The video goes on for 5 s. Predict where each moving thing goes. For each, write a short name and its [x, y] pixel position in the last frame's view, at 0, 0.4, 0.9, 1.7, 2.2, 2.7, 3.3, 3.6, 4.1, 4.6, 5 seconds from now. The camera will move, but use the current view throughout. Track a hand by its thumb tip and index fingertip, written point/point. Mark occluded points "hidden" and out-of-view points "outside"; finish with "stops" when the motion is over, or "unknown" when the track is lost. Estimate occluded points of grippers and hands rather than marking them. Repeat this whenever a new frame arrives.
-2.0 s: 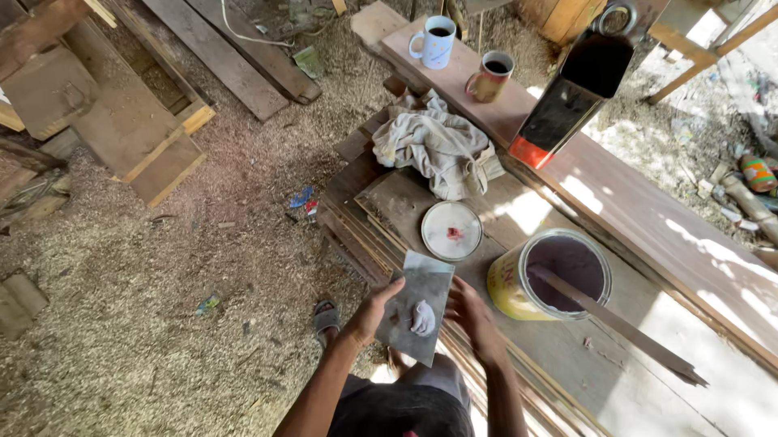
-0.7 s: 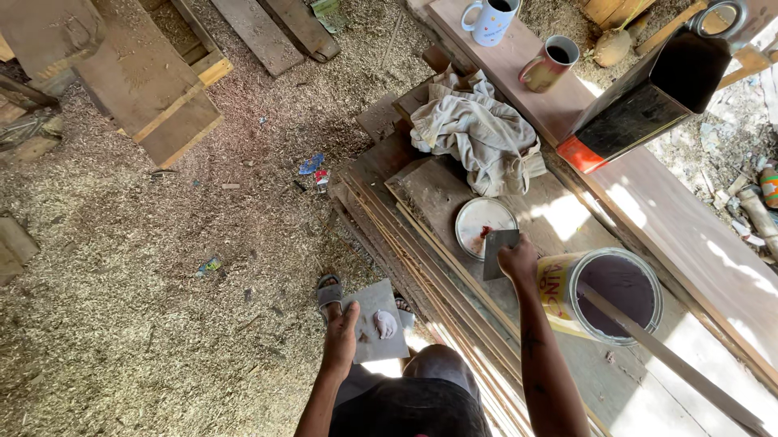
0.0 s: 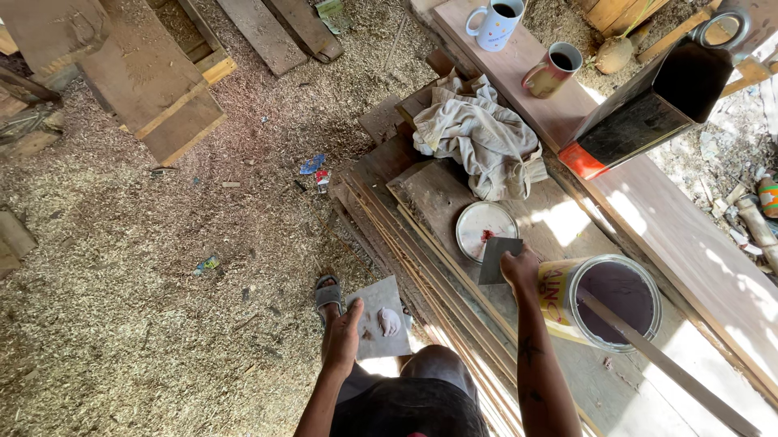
large metal plate with putty: [378, 319] [371, 314] [367, 295] [364, 317] [372, 288] [323, 263] [209, 212] [143, 159] [105, 69] outside outside
small metal scraper: [498, 260] [488, 255] [511, 256] [501, 254] [455, 268] [349, 268] [207, 198] [158, 154] [118, 69] outside outside
left hand: [356, 300]/[362, 299] [344, 294]/[351, 291] [333, 287]/[334, 289] [336, 301]/[354, 304] [345, 272]/[357, 294] [294, 255]/[317, 272] [165, 206]/[196, 208] [106, 161]/[140, 164] [69, 62]/[104, 71] outside outside
right hand: [508, 255]/[518, 247] [495, 249]/[496, 243] [514, 251]/[523, 246] [505, 253]/[521, 239] [457, 268]/[455, 255] [373, 276]/[342, 265] [235, 204]/[197, 204] [189, 144]/[148, 142] [145, 64]/[113, 56] outside outside

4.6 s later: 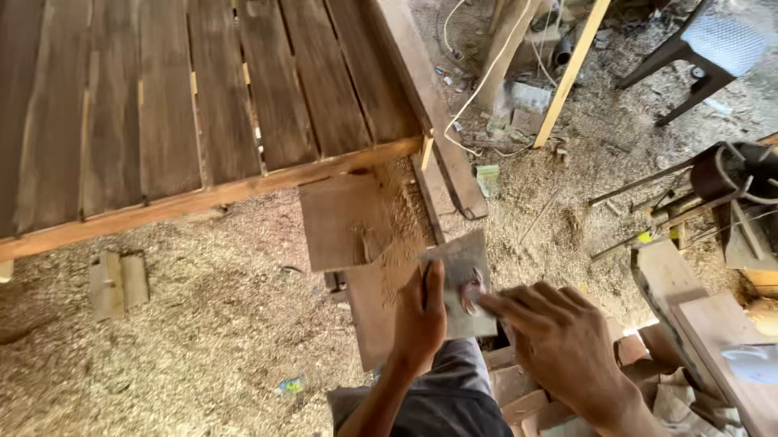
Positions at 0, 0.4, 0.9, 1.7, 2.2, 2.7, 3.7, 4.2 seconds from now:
large metal plate with putty: [461, 286] [454, 197] [505, 123] hidden hidden hidden outside outside
small metal scraper: [489, 303] [487, 218] hidden hidden hidden hidden outside outside
left hand: [437, 265]/[443, 283] [434, 184]/[440, 210] [488, 119]/[493, 128] unknown
right hand: [511, 311]/[487, 294] [517, 214]/[488, 211] [545, 130]/[525, 130] [388, 16]/[378, 11] outside outside outside outside

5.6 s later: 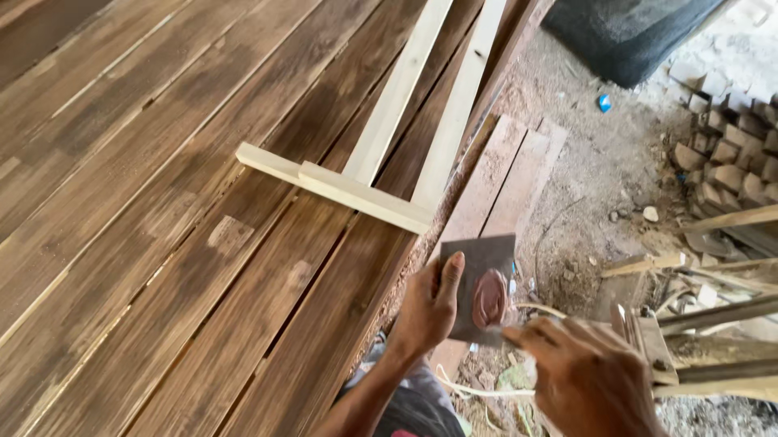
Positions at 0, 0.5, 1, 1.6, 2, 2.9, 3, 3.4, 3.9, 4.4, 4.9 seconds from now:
large metal plate with putty: [478, 289] [487, 298] [489, 315] [481, 307] [494, 315] [526, 264] [525, 263] [523, 245] [498, 174] [507, 240] [520, 239]
small metal scraper: [511, 336] [514, 326] [571, 315] [585, 308] [552, 315] [561, 263] [556, 264] [549, 273] [500, 294] [545, 292] [553, 262]
left hand: [458, 264]/[464, 294] [464, 264]/[471, 289] [480, 270]/[499, 285] [481, 268]/[498, 282] [492, 271]/[509, 285] [513, 238]/[511, 262] [515, 236]/[512, 258] [514, 224]/[510, 248] [470, 154]/[481, 179] [478, 206]/[495, 221] [507, 202]/[507, 229]
right hand: [552, 329]/[518, 319] [550, 341]/[518, 317] [558, 340]/[557, 322] [593, 306]/[597, 310] [555, 298]/[548, 286] [582, 273]/[564, 258] [576, 273]/[558, 259] [553, 280]/[537, 268] [513, 298]/[496, 290] [540, 296]/[539, 284] [583, 268]/[560, 260]

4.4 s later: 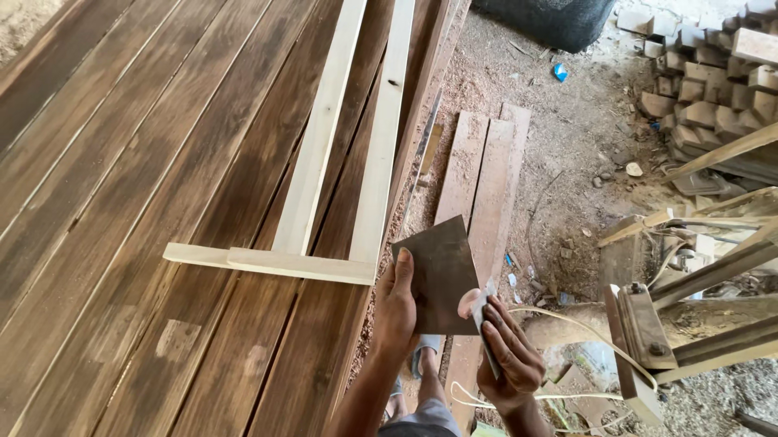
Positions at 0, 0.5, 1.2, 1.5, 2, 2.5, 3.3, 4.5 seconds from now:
large metal plate with putty: [440, 277] [453, 274] [458, 257] [449, 282] [463, 285] [423, 240] [434, 278] [325, 194]
small metal scraper: [486, 328] [490, 290] [497, 312] [498, 324] [502, 305] [443, 342] [499, 316] [486, 149]
left hand: [400, 252]/[427, 257] [429, 239]/[439, 265] [423, 240]/[451, 246] [412, 259]/[439, 264] [435, 256]/[445, 281] [394, 228]/[413, 249] [393, 256]/[419, 259] [287, 198]/[294, 196]
right hand: [484, 332]/[478, 320] [521, 291]/[495, 288] [502, 330]/[486, 325] [494, 334]/[484, 325] [513, 310]/[489, 308] [478, 336]/[453, 339] [519, 319]/[505, 311] [496, 144]/[483, 147]

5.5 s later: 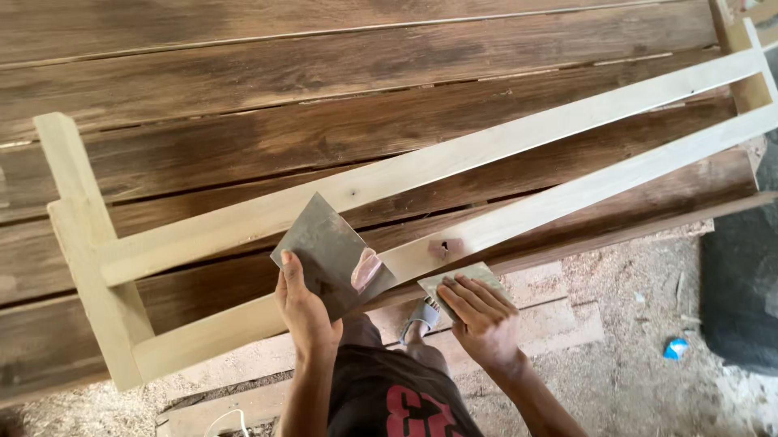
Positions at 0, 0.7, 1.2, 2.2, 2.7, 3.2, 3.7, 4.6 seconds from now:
large metal plate with putty: [333, 256] [413, 286] [311, 261] [358, 268] [406, 272] [308, 221] [320, 233] [324, 238]
small metal scraper: [462, 290] [493, 307] [482, 245] [516, 257] [481, 290] [469, 255] [457, 258] [423, 275]
left hand: [285, 258]/[310, 244] [375, 294]/[407, 297] [262, 282]/[283, 253] [315, 286]/[338, 263] [373, 285]/[401, 276] [250, 243]/[274, 216] [275, 215]/[307, 219] [277, 220]/[308, 226]
right hand: [454, 296]/[444, 288] [476, 335]/[470, 328] [474, 255]/[462, 260] [509, 261]/[495, 263] [465, 315]/[460, 310] [491, 265]/[474, 254] [453, 262]/[452, 245] [413, 287]/[416, 263]

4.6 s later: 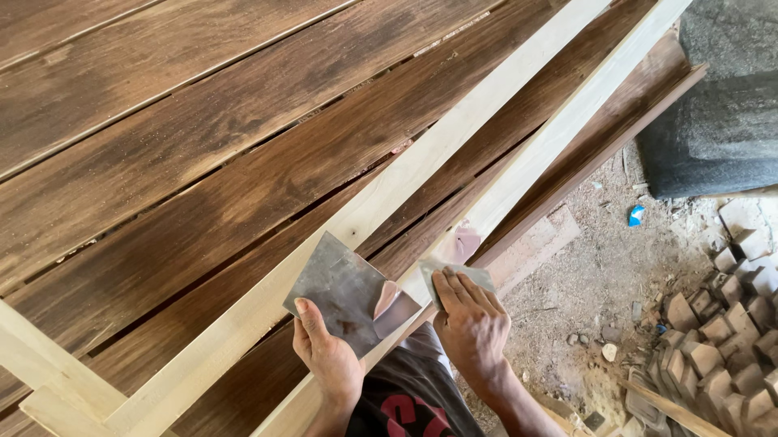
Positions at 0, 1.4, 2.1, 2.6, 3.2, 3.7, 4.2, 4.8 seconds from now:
large metal plate with putty: [350, 295] [455, 317] [485, 411] [536, 424] [502, 382] [500, 370] [516, 386] [507, 367]
small metal scraper: [455, 282] [586, 249] [516, 220] [470, 232] [473, 208] [498, 198] [468, 231] [506, 205]
left hand: [297, 302]/[325, 288] [417, 362]/[426, 315] outside/[463, 430] outside [519, 435]/[492, 407] [513, 422]/[486, 394] [533, 436]/[502, 409] [518, 418]/[490, 390]
right hand: [449, 296]/[444, 273] [587, 257]/[577, 267] [523, 236]/[524, 244] [489, 233]/[486, 249] [493, 208]/[490, 225] [516, 201]/[508, 216] [484, 234]/[477, 251] [521, 212]/[506, 227]

